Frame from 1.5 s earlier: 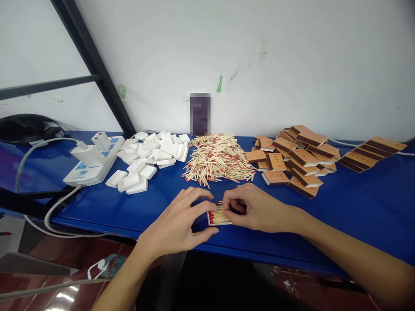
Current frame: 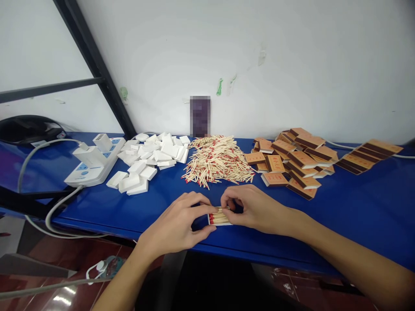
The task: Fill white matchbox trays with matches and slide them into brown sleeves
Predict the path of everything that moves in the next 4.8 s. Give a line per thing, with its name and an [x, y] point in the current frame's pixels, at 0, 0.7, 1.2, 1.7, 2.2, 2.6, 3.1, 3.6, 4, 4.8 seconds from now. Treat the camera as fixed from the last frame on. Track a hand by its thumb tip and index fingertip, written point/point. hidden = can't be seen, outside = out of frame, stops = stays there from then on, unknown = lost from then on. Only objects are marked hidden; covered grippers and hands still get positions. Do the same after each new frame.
white matchbox tray with matches: [219, 218] [220, 218] [216, 210] [218, 209] [218, 209] [217, 211] [217, 210] [211, 213] hidden hidden
brown matchbox sleeve: [274, 179] [274, 179] [274, 179] [274, 179] [266, 186] [239, 209] [236, 208] [225, 215] [225, 214] [372, 154]
left hand: [213, 227]/[220, 215] [211, 226]/[222, 212] [210, 219]/[217, 202] [210, 217]/[217, 201] [212, 218]/[217, 205] [211, 218]/[215, 203] [212, 218]/[216, 205] [218, 228]/[214, 204] [219, 231]/[208, 221] [213, 214]/[210, 216]
right hand: [226, 211]/[226, 212] [221, 209]/[222, 209] [269, 183]/[270, 174] [280, 179]/[275, 181] [274, 192]/[261, 185] [245, 217]/[233, 205] [240, 217]/[225, 194] [226, 224]/[214, 209] [227, 221]/[215, 209] [360, 163]/[361, 159]

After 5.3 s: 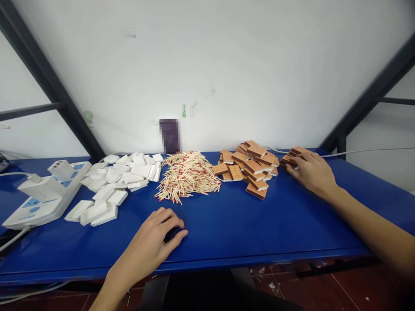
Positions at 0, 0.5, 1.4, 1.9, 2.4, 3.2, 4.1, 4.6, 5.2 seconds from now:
left hand: [185, 230]/[184, 232] [147, 206]/[147, 199] [122, 208]/[120, 198] [121, 206]/[121, 198] [119, 206]/[120, 198] [119, 207]/[113, 196] [174, 224]/[180, 223] [166, 222]/[170, 215] [157, 215]/[167, 214]

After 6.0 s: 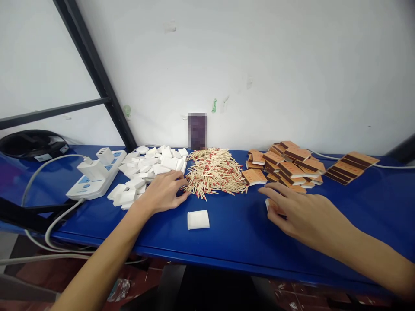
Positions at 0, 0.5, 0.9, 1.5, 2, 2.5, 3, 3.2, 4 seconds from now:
empty white matchbox tray: [198, 219] [198, 219] [198, 219] [200, 222] [202, 229] [204, 233] [209, 236] stops
brown matchbox sleeve: [269, 206] [279, 207] stops
left hand: [189, 189]/[186, 188] [185, 191]/[185, 192] [184, 199]/[186, 199] [191, 210]/[197, 207] [198, 234]/[196, 222] [198, 238]/[199, 226] [204, 240]/[206, 225] [206, 242]/[207, 219] [202, 237]/[205, 221]
right hand: [272, 201]/[263, 193] [253, 178]/[251, 177] [256, 177]/[252, 174] [211, 223]/[201, 216] [215, 199]/[203, 198] [216, 211]/[219, 211] [219, 202]/[215, 202] [232, 206]/[229, 211] [237, 232]/[234, 240]

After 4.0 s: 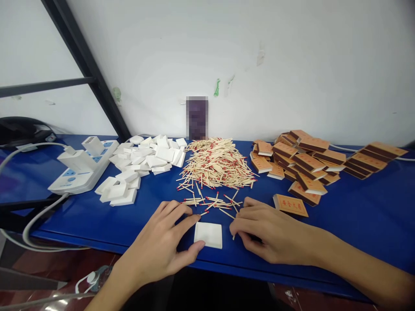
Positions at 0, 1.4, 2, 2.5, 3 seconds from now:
empty white matchbox tray: [209, 235] [209, 237] [205, 246] [205, 241] [208, 245]
left hand: [200, 239]/[203, 219] [213, 250]/[216, 232] [211, 257]/[211, 240] [212, 250]/[210, 234] [214, 259]/[215, 241]
right hand: [241, 232]/[237, 241] [238, 226]/[223, 234] [240, 232]/[221, 240] [230, 226]/[231, 229] [223, 208]/[233, 215]

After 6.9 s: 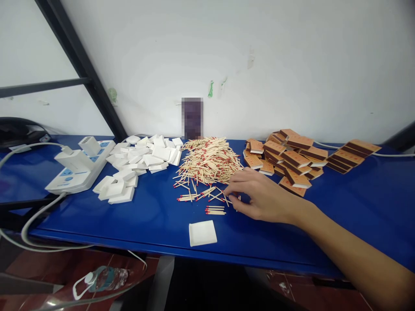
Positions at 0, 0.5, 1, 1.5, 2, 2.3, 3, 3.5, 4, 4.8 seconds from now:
empty white matchbox tray: [202, 233] [202, 233] [202, 233] [202, 233] [202, 234] [211, 239] stops
small bunch of red-tipped matches: [215, 210] [214, 211] [211, 210] [209, 211] [202, 211] stops
right hand: [231, 197]/[228, 203] [224, 212]/[224, 208] [220, 210]/[224, 214] [217, 210]/[220, 213] [209, 233]/[207, 223] [215, 233]/[218, 228] [203, 199]/[201, 200] [198, 197]/[201, 201] [216, 199]/[217, 204] [220, 204]/[219, 210]

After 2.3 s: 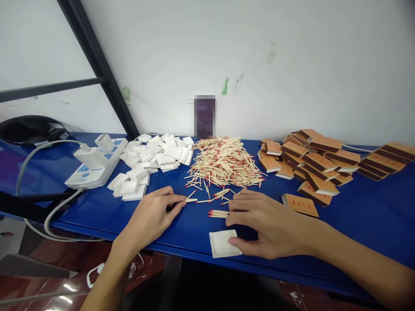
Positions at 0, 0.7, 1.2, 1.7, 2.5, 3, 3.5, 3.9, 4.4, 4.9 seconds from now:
left hand: [185, 201]/[189, 202] [185, 208]/[187, 210] [183, 211]/[187, 212] [184, 220]/[189, 219] [197, 223]/[191, 215] [194, 208]/[192, 212] [207, 209]/[206, 214] [215, 216]/[212, 211] [214, 212]/[210, 215] [213, 211]/[211, 214]
right hand: [229, 237]/[232, 232] [216, 201]/[213, 201] [210, 198]/[213, 202] [230, 201]/[230, 206] [234, 207]/[233, 213] [227, 210]/[228, 211] [225, 214]/[226, 216] [222, 211]/[222, 210] [220, 212]/[219, 211] [218, 211]/[216, 216]

